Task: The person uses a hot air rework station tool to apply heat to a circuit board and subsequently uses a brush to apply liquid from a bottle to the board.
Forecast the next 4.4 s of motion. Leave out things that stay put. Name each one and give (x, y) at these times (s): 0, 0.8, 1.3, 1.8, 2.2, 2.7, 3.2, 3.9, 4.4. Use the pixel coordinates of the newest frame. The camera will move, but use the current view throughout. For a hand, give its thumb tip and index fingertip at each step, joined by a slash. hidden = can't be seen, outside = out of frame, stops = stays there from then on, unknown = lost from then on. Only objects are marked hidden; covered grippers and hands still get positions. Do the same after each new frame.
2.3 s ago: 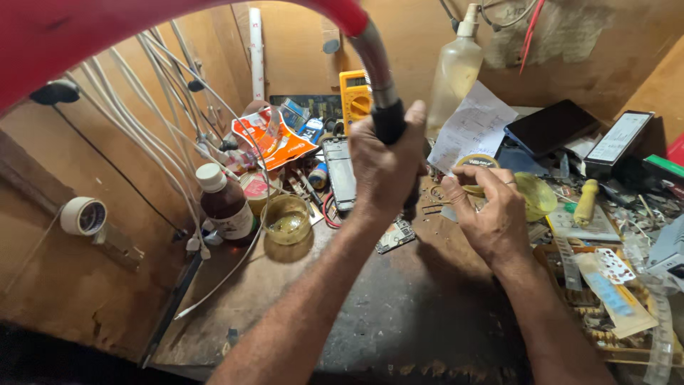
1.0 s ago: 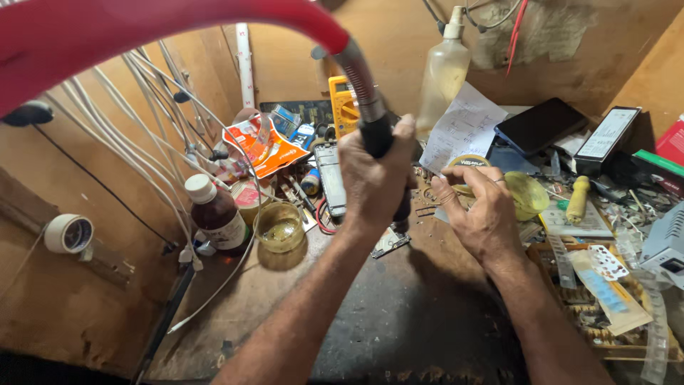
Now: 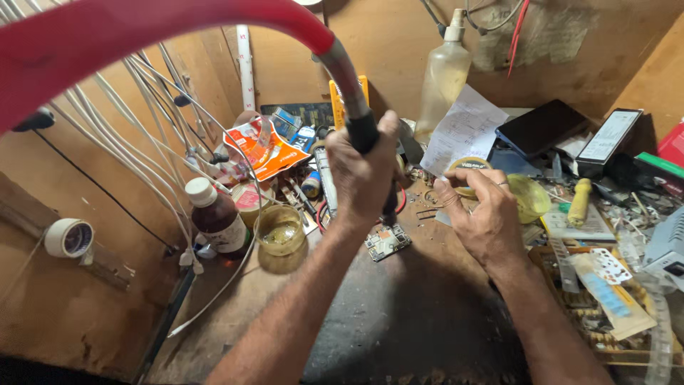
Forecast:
hot air gun with black handle and red hose: (362, 134) (377, 134) (374, 123) (368, 138) (377, 141) (386, 138) (370, 125) (378, 132) (366, 136)
left hand: (399, 111)/(401, 140) (404, 115)/(404, 147) (406, 108)/(404, 146) (410, 117)/(410, 150) (416, 120)/(415, 154) (410, 116)/(410, 151) (404, 112)/(406, 143) (408, 115)/(410, 145) (410, 114)/(412, 147)

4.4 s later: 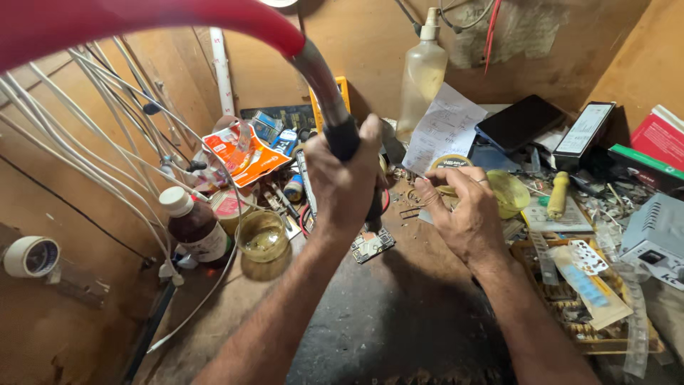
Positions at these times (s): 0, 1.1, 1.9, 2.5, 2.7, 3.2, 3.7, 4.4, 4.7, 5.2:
hot air gun with black handle and red hose: (342, 141) (342, 134) (345, 143) (347, 136) (351, 148) (359, 141) (344, 131) (347, 134) (351, 133) (333, 141)

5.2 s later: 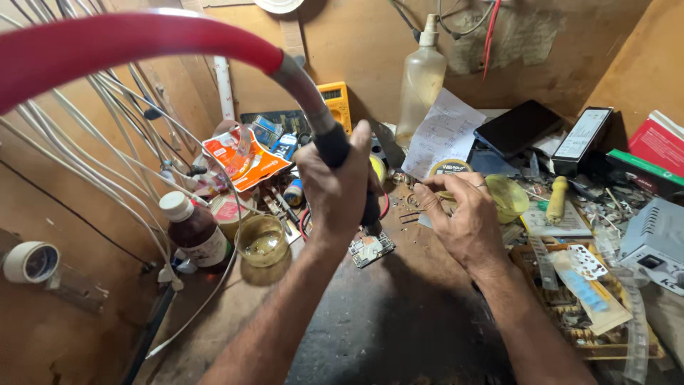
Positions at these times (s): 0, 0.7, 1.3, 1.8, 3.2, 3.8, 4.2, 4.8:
hot air gun with black handle and red hose: (332, 147) (336, 138) (357, 142) (338, 144) (333, 148) (328, 138) (328, 138) (353, 147)
left hand: (376, 125)/(378, 160) (378, 122)/(382, 155) (384, 123)/(386, 156) (380, 123)/(384, 156) (371, 123)/(373, 153) (364, 119)/(367, 150) (369, 120)/(371, 155) (379, 129)/(379, 162)

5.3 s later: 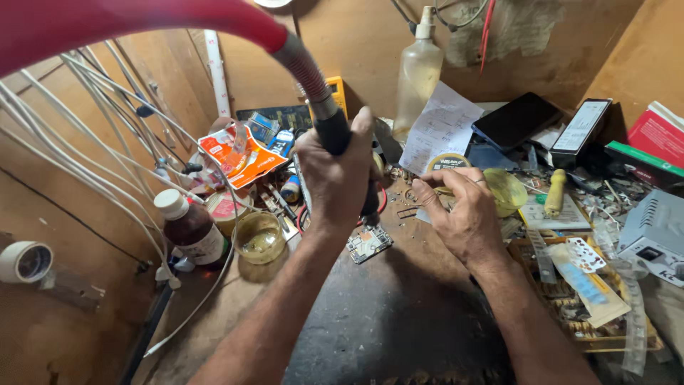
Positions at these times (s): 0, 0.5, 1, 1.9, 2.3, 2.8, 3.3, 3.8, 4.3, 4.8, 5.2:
hot air gun with black handle and red hose: (333, 134) (349, 148) (346, 136) (338, 141) (337, 143) (348, 139) (338, 134) (346, 145) (353, 136) (341, 129) (341, 129)

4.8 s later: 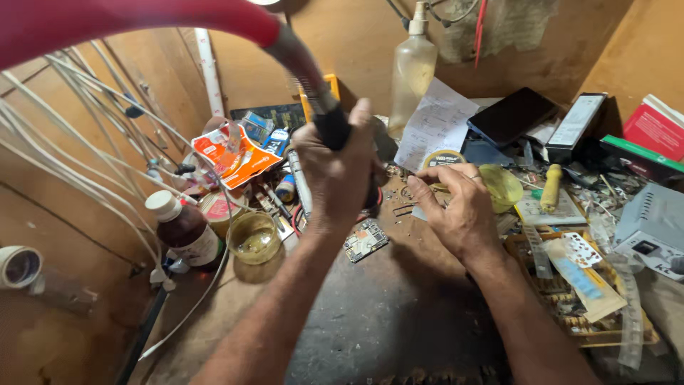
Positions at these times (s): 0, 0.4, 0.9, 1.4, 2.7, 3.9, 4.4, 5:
hot air gun with black handle and red hose: (332, 128) (332, 128) (334, 144) (353, 139) (329, 136) (347, 140) (333, 127) (352, 146)

